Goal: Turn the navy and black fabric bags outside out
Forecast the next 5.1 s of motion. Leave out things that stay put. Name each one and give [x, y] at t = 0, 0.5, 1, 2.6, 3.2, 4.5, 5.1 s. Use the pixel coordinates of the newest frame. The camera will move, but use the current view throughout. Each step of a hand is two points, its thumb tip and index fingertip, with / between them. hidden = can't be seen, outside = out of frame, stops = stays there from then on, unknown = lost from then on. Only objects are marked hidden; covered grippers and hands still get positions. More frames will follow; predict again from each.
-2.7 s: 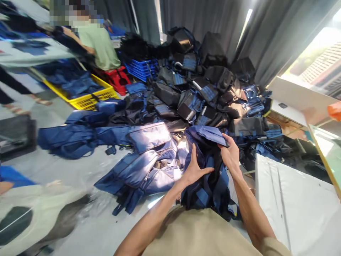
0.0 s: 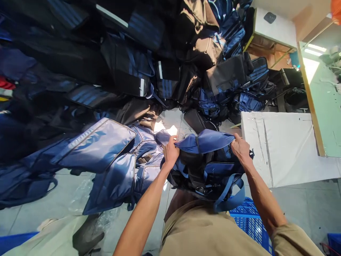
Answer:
navy and black fabric bag: [208, 165] [203, 167] [204, 149] [204, 150] [202, 150] [210, 154] [195, 147]
left hand: [174, 149]/[177, 137] [188, 144]/[189, 140] [188, 148]/[194, 133] [194, 159]/[202, 147] [189, 158]/[193, 153] [200, 159]/[200, 149] [185, 171]/[179, 161]
right hand: [235, 139]/[233, 137] [212, 139]/[212, 138] [222, 124]/[223, 120] [224, 145]/[226, 145] [224, 142]/[227, 140] [227, 145]/[226, 148] [210, 132]/[214, 137]

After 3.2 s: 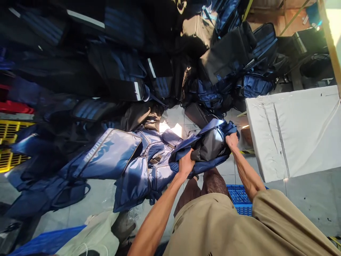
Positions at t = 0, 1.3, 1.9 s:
navy and black fabric bag: [205, 148] [214, 150] [195, 147]
left hand: [192, 158]/[195, 153] [203, 158]/[203, 147] [190, 172]/[183, 162]
right hand: [229, 136]/[232, 133] [231, 138]/[232, 142] [209, 130]/[214, 135]

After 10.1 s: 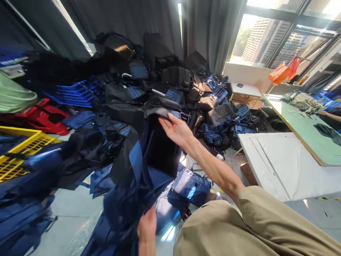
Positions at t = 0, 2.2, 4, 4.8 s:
navy and black fabric bag: [144, 167] [251, 115] stops
navy and black fabric bag: [189, 187] [189, 178] [157, 172] [189, 171]
right hand: [167, 116]/[165, 112] [229, 173]/[231, 176] [175, 153]/[176, 148] [200, 141]/[203, 140]

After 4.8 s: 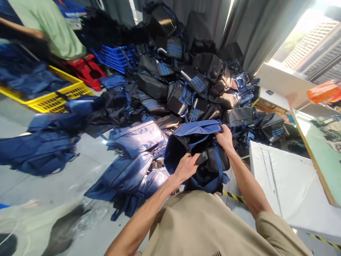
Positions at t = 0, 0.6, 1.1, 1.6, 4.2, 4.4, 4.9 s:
navy and black fabric bag: [197, 153] [205, 158] [201, 155] [198, 154] [212, 171] [216, 161] [232, 155]
left hand: [197, 163]/[202, 157] [156, 174]/[153, 174] unknown
right hand: [215, 130]/[218, 130] [224, 135]/[229, 138] [216, 133]/[221, 136] [224, 150]/[220, 139] [231, 158]/[230, 161] [231, 151]/[234, 155] [239, 152]/[237, 156]

